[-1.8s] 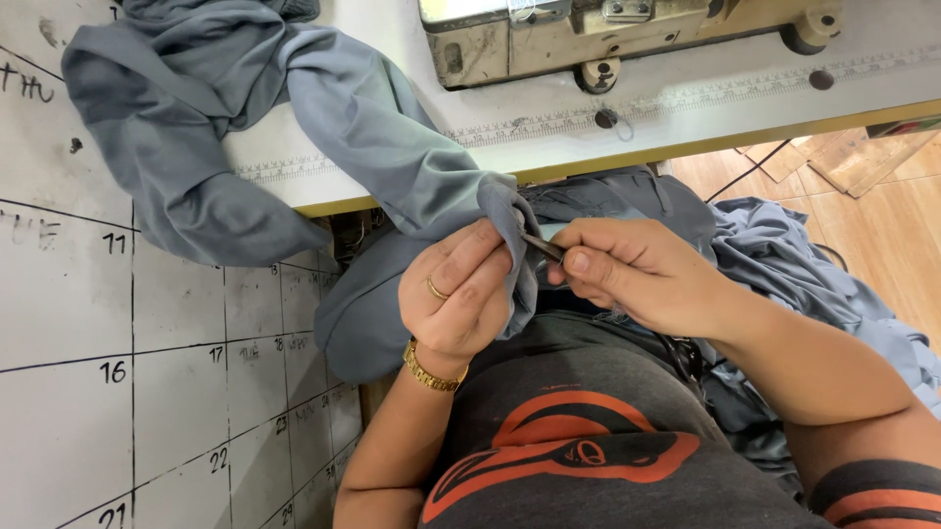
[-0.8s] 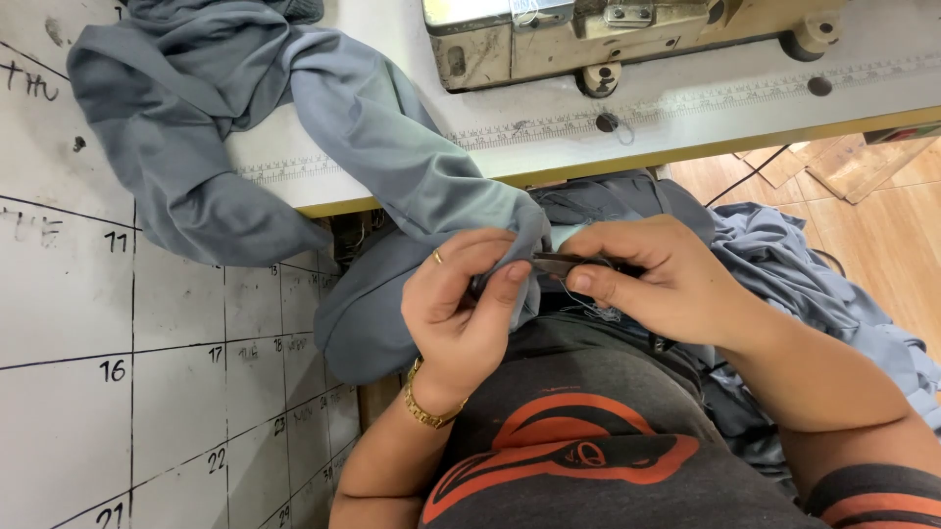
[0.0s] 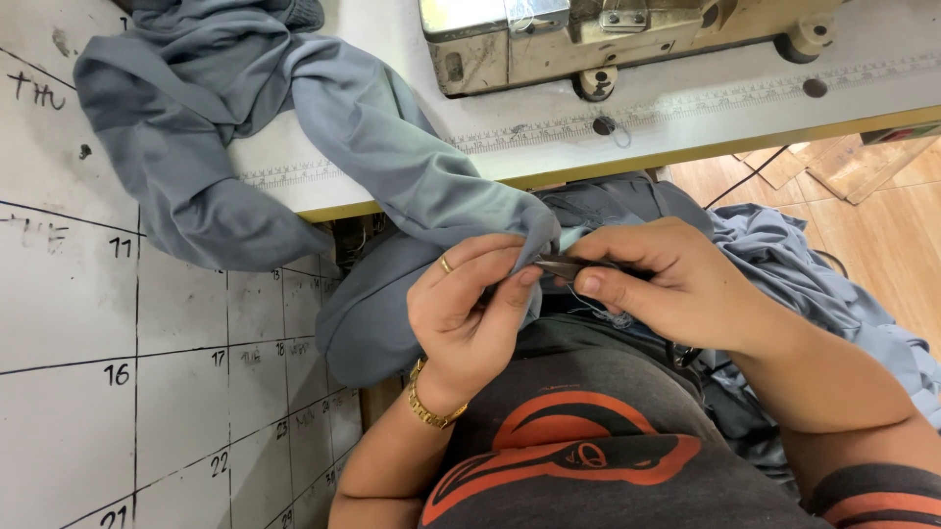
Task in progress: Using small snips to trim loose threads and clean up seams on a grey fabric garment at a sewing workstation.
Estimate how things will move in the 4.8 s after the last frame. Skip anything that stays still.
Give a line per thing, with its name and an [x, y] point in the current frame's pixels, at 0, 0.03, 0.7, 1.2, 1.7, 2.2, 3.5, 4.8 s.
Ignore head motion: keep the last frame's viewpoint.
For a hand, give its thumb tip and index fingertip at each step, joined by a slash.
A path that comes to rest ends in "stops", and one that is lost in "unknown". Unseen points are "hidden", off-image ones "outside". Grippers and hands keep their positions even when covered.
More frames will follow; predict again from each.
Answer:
black metal scissors: [617, 276] [618, 276] [625, 284] [624, 283] [624, 295] [640, 293] [676, 97] [663, 97]
left hand: [534, 263]/[528, 258] [537, 265]/[529, 261] [520, 259]/[524, 278] [526, 264]/[523, 280] [530, 267]/[525, 283] [561, 280]/[551, 293] [487, 213]/[457, 260] [536, 241]/[537, 279]
right hand: [576, 273]/[561, 278] [578, 274]/[563, 281] [594, 283]/[566, 256] [596, 282]/[565, 255] [583, 286]/[555, 258] [619, 236]/[594, 196] [614, 126]/[616, 113] [630, 258]/[618, 276]

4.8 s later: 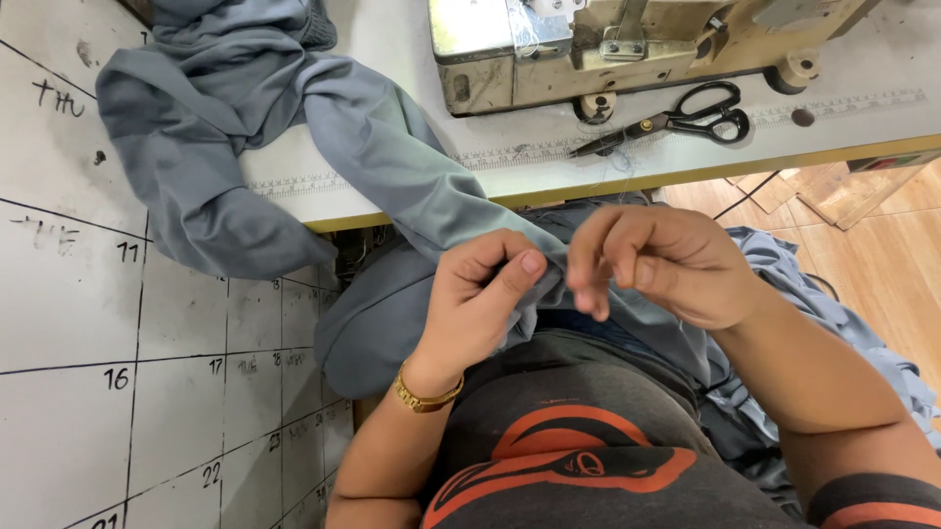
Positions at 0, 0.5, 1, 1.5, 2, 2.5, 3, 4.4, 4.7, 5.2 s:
black metal scissors: [665, 121] [665, 121] [672, 122] [671, 267] [670, 271] [660, 277] [653, 274] [669, 277] [715, 287] [734, 292]
left hand: [540, 252]/[540, 288] [498, 245]/[500, 274] [527, 259]/[508, 272] [534, 257]/[523, 270] [533, 264]/[522, 278] [539, 272]/[521, 306] [547, 279]/[524, 298] [540, 290]/[533, 298] [557, 291]/[532, 304] [555, 295]/[533, 304]
right hand: [630, 268]/[618, 285] [670, 158]/[661, 162] [602, 147]/[593, 142] [590, 276]/[554, 254] [587, 273]/[547, 254] [582, 280]/[550, 256] [601, 264]/[568, 239] [628, 255]/[577, 214] [616, 293]/[572, 271] [610, 299]/[567, 274]

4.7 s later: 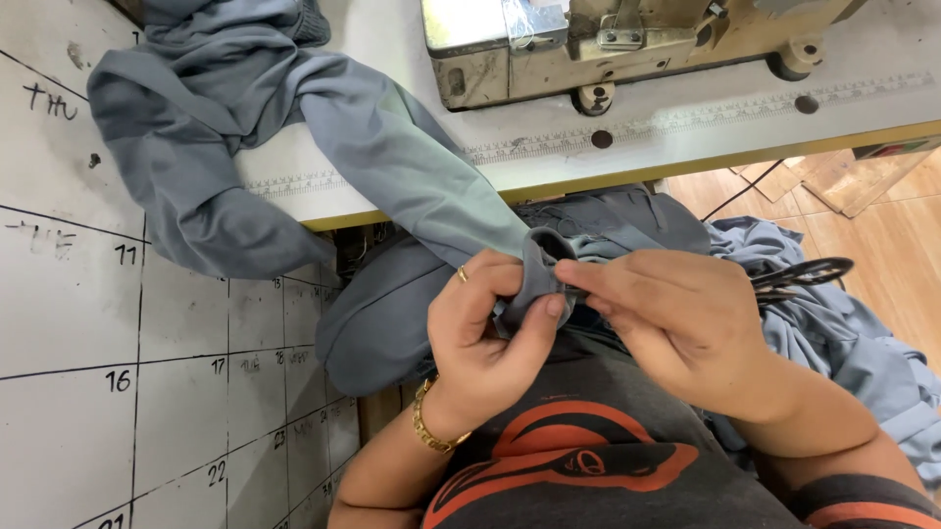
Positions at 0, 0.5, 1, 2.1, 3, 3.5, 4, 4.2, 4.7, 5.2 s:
black metal scissors: [713, 287] [733, 293] [714, 289] [658, 290] [681, 293] [693, 252] [663, 277] [681, 281] [691, 289] [648, 293]
left hand: [553, 290]/[528, 304] [552, 294]/[530, 303] [554, 292]/[524, 318] [546, 294]/[540, 323] [554, 295]/[551, 325] [557, 290]/[551, 325] [530, 296]/[512, 304] [537, 297]/[516, 304] [539, 295]/[527, 301] [539, 305]/[540, 299]
right hand: [613, 291]/[568, 269] [607, 297]/[564, 273] [590, 289]/[559, 272] [603, 293]/[562, 277] [612, 297]/[574, 269] [579, 318]/[575, 314] [611, 311]/[559, 270] [580, 301]/[550, 269] [583, 294]/[550, 271] [580, 296]/[573, 240]

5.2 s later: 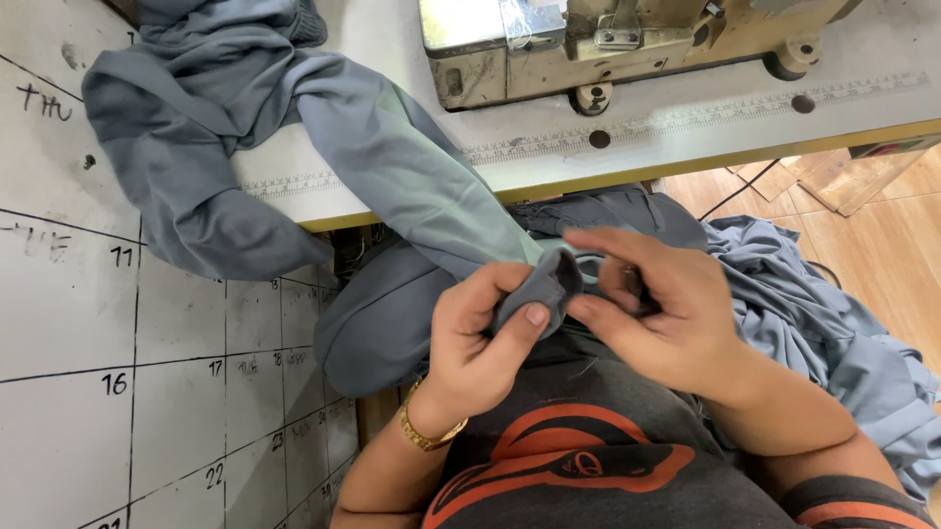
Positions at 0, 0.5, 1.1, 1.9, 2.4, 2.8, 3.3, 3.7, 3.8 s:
black metal scissors: [647, 294] [653, 266] [695, 295] [666, 280] [672, 271] [643, 269] [646, 267] [642, 266] [640, 261]
left hand: [538, 306]/[539, 300] [560, 323]/[549, 342] [525, 288]/[528, 308] [531, 274]/[532, 303] [535, 266]/[533, 305] [536, 263]/[531, 306] stops
right hand: [579, 297]/[572, 240] [615, 273]/[605, 290] [591, 309]/[559, 263] [553, 314]/[562, 284] [564, 295]/[556, 277] [580, 271]/[583, 260] [579, 260]/[574, 250] [577, 264]/[577, 264] [572, 265]/[575, 259]

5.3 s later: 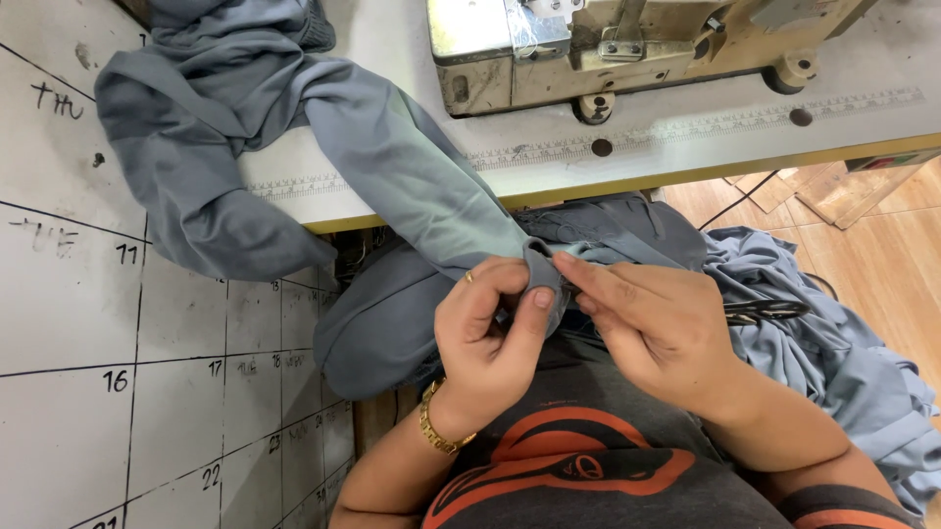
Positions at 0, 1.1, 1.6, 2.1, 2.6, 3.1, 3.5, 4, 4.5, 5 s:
black metal scissors: [691, 307] [684, 288] [667, 287] [675, 276] [680, 272] [704, 250] [817, 227] [614, 265] [616, 277] [649, 271]
left hand: [542, 280]/[536, 291] [542, 282]/[536, 296] [545, 286]/[546, 310] [546, 288]/[547, 314] [550, 288]/[548, 316] [513, 281]/[519, 287] [444, 251]/[460, 262] [506, 267]/[516, 279] [520, 279]/[520, 304] [523, 277]/[523, 301]
right hand: [592, 294]/[557, 261] [619, 275]/[595, 241] [593, 301]/[571, 273] [589, 302]/[586, 294] [606, 295]/[601, 286] [657, 227]/[654, 229] [812, 165]/[815, 164] [566, 269]/[555, 276] [547, 303]/[546, 233] [587, 256]/[581, 260]

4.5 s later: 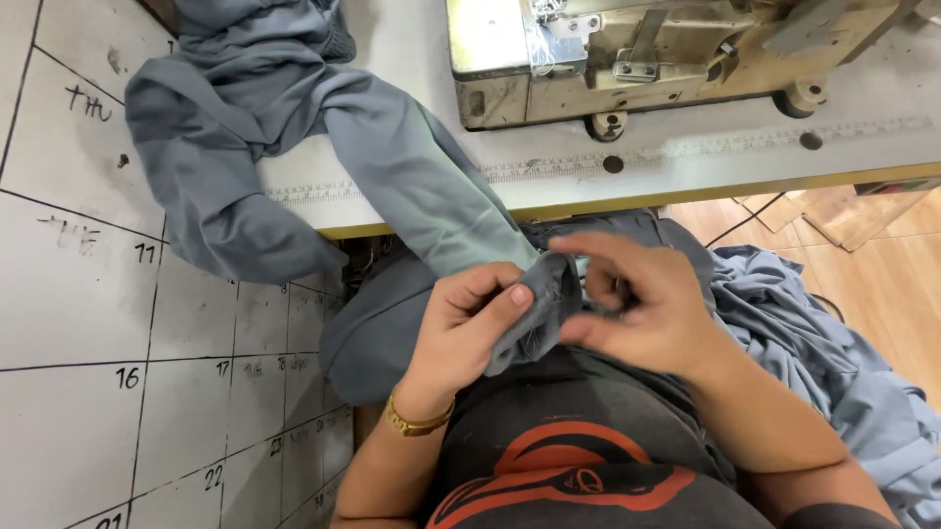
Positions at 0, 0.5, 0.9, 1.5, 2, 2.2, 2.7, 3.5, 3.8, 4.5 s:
black metal scissors: [626, 291] [659, 286] [669, 298] [645, 319] [690, 322] [692, 324] [666, 322] [654, 306] [683, 312] [656, 328]
left hand: [532, 290]/[531, 314] [536, 288]/[535, 311] [547, 300]/[552, 323] [534, 297]/[534, 324] [548, 307]/[549, 320] [548, 309]/[550, 319] [552, 306]/[551, 327] [589, 323]/[577, 343] [564, 297]/[557, 332] [569, 311]/[564, 333]
right hand: [558, 314]/[559, 246] [599, 270]/[593, 273] [631, 296]/[616, 295] [616, 319]/[575, 289] [589, 318]/[570, 286] [591, 317]/[568, 285] [592, 313]/[571, 288] [623, 292]/[590, 275] [638, 302]/[618, 267] [601, 317]/[597, 301]

